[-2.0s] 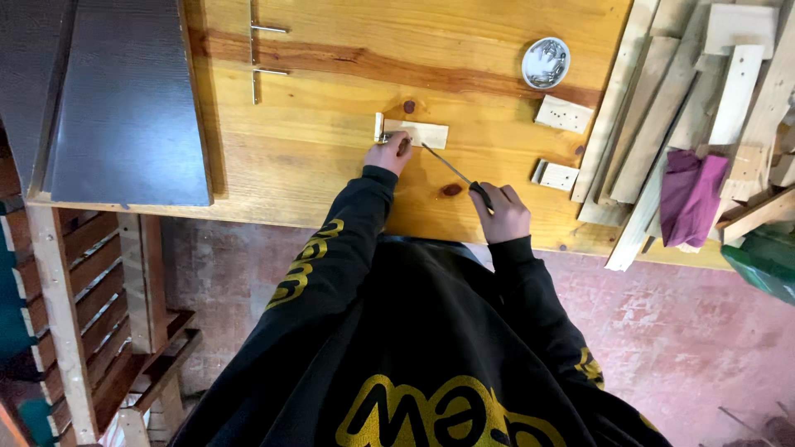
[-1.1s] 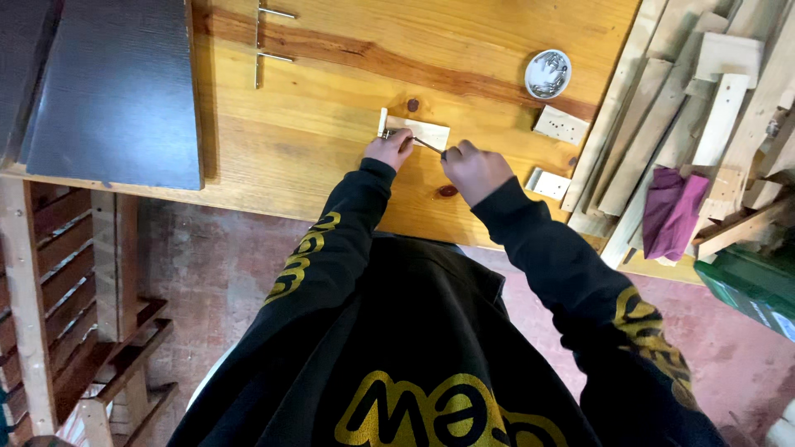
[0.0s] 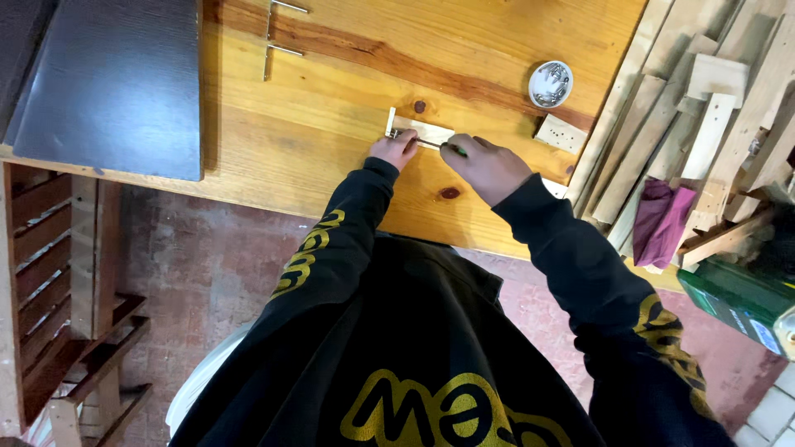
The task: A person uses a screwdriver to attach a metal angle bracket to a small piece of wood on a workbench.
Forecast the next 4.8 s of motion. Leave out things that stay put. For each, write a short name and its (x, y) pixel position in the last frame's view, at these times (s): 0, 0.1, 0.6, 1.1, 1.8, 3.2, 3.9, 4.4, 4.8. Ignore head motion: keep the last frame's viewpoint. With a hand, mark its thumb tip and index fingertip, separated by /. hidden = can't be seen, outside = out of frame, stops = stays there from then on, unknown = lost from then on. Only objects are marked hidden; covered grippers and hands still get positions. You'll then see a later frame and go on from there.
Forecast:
right hand: (458, 161)/(451, 153) (457, 154)/(453, 153) (447, 153)/(449, 137) (446, 150)/(455, 136) (450, 159)/(457, 146) (452, 155)/(458, 152) (452, 156)/(449, 142) (447, 144)/(461, 148) (451, 150)/(460, 145)

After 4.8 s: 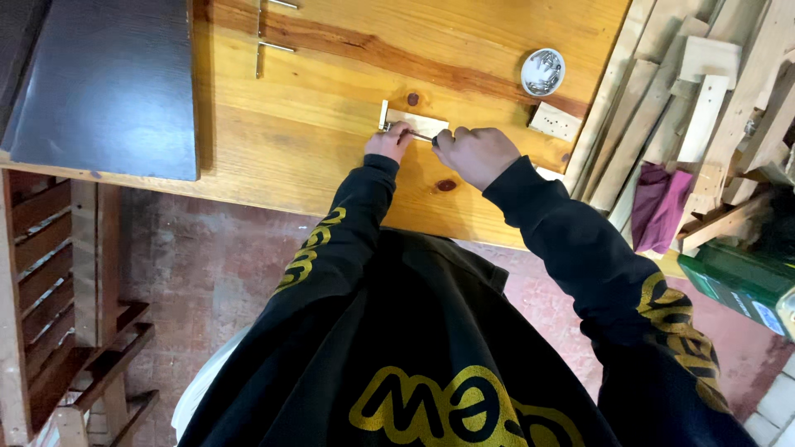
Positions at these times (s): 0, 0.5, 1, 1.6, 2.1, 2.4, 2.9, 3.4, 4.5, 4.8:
right hand: (442, 146)/(451, 141) (448, 150)/(457, 145) (447, 147)/(460, 153) (442, 145)/(433, 137) (440, 139)/(436, 133) (445, 141)/(446, 140) (453, 151)/(457, 143) stops

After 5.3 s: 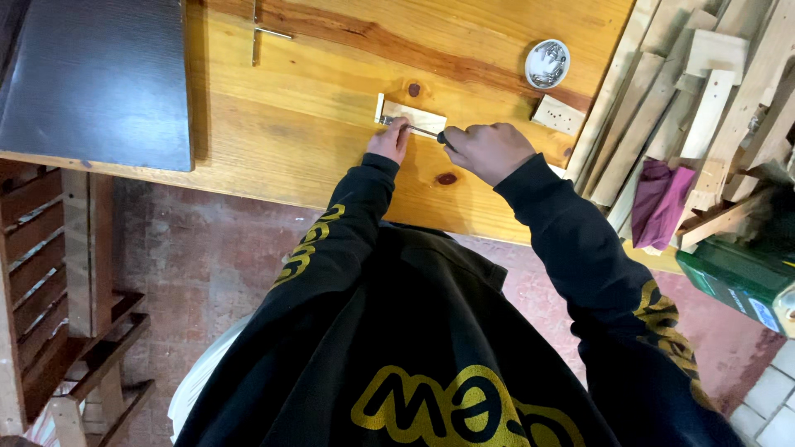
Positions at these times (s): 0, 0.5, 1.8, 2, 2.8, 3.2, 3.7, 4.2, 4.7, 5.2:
screwdriver with black and green handle: (435, 135) (429, 128) (432, 130) (433, 131) (424, 129) stops
right hand: (451, 145)/(455, 139) (453, 133)/(447, 135) (441, 135)/(447, 129) (438, 135)/(446, 124) (431, 142)/(437, 127) (431, 135)/(456, 131) (445, 133)/(448, 134) (425, 133)/(436, 128) (443, 136)/(445, 139) (446, 140)/(441, 139)

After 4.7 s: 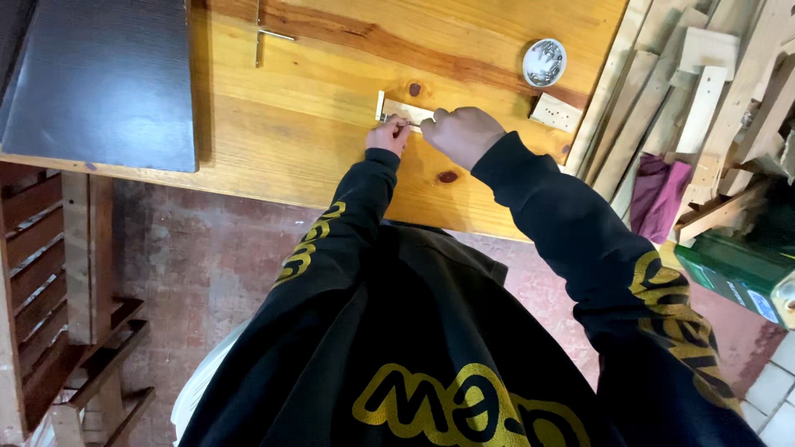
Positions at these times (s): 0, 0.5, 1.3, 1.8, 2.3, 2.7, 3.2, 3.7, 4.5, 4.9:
screwdriver with black and green handle: (420, 125) (421, 127) (419, 124) (423, 121) (423, 120) (417, 122) (417, 122) (412, 121) (479, 156) (481, 160)
left hand: (412, 125)/(407, 125) (411, 126)/(405, 128) (409, 124)/(404, 127) (413, 124)/(408, 124) (412, 125)/(407, 127) (412, 124)/(406, 124) (411, 123)/(402, 127) (409, 124)/(407, 121) (370, 192)/(365, 179) (370, 169)/(368, 149)
right hand: (441, 132)/(442, 135) (444, 136)/(439, 135) (440, 130)/(434, 134) (446, 124)/(449, 130) (449, 122)/(449, 126) (437, 125)/(434, 132) (438, 123)/(434, 131) (435, 121)/(430, 134) (476, 181)/(487, 183) (503, 143)/(512, 153)

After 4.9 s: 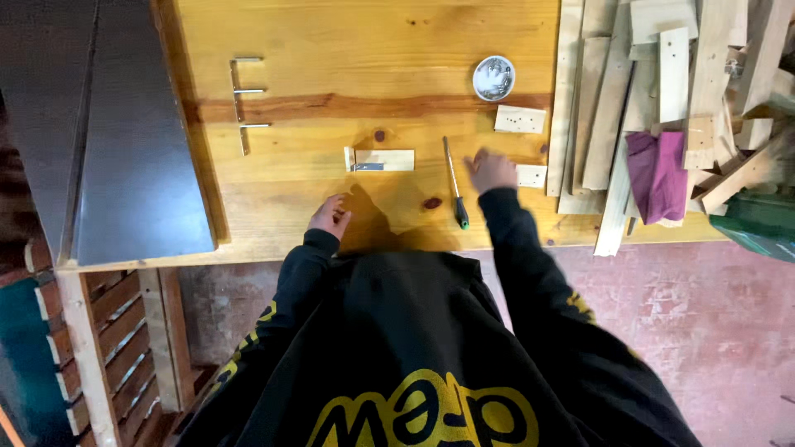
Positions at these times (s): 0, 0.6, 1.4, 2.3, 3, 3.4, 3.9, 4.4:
small L-shaped wood piece with metal angle bracket: (380, 160) (380, 160) (372, 152) (370, 147) (369, 144) stops
left hand: (351, 212)/(345, 195) (346, 220)/(341, 199) (356, 176)/(344, 129) (360, 164)/(355, 122) (368, 162)/(355, 120) (366, 163)/(358, 121) (365, 164)/(359, 121) (365, 164)/(362, 141)
right hand: (465, 159)/(479, 165) (499, 69)/(504, 63) (377, 169)/(375, 166) (372, 168)/(370, 166) (370, 160)/(367, 157) (363, 158)/(364, 163) (374, 158)/(368, 161) (370, 156)/(365, 156)

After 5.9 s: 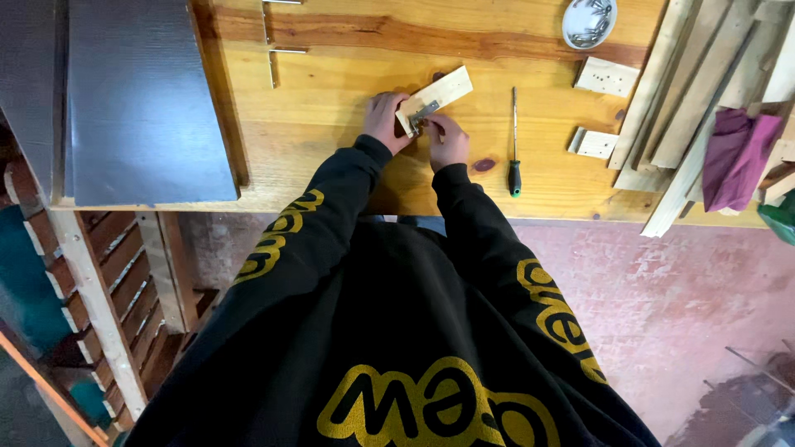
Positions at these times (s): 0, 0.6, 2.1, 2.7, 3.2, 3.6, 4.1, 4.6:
small L-shaped wood piece with metal angle bracket: (434, 98) (432, 97) (434, 94) (430, 93) (430, 93) (424, 96) (421, 106) (430, 122)
left hand: (413, 137)/(409, 96) (413, 131)/(408, 95) (418, 134)/(407, 103) (413, 134)/(403, 96) (418, 134)/(389, 90) (427, 150)/(421, 133) (414, 137)/(409, 122) (420, 123)/(417, 122)
right hand: (429, 120)/(425, 118) (424, 121)/(425, 115) (427, 119)/(421, 114) (425, 115)/(420, 111) (427, 118)/(422, 115) (419, 116)/(410, 102) (422, 113)/(426, 96) (421, 122)/(433, 106)

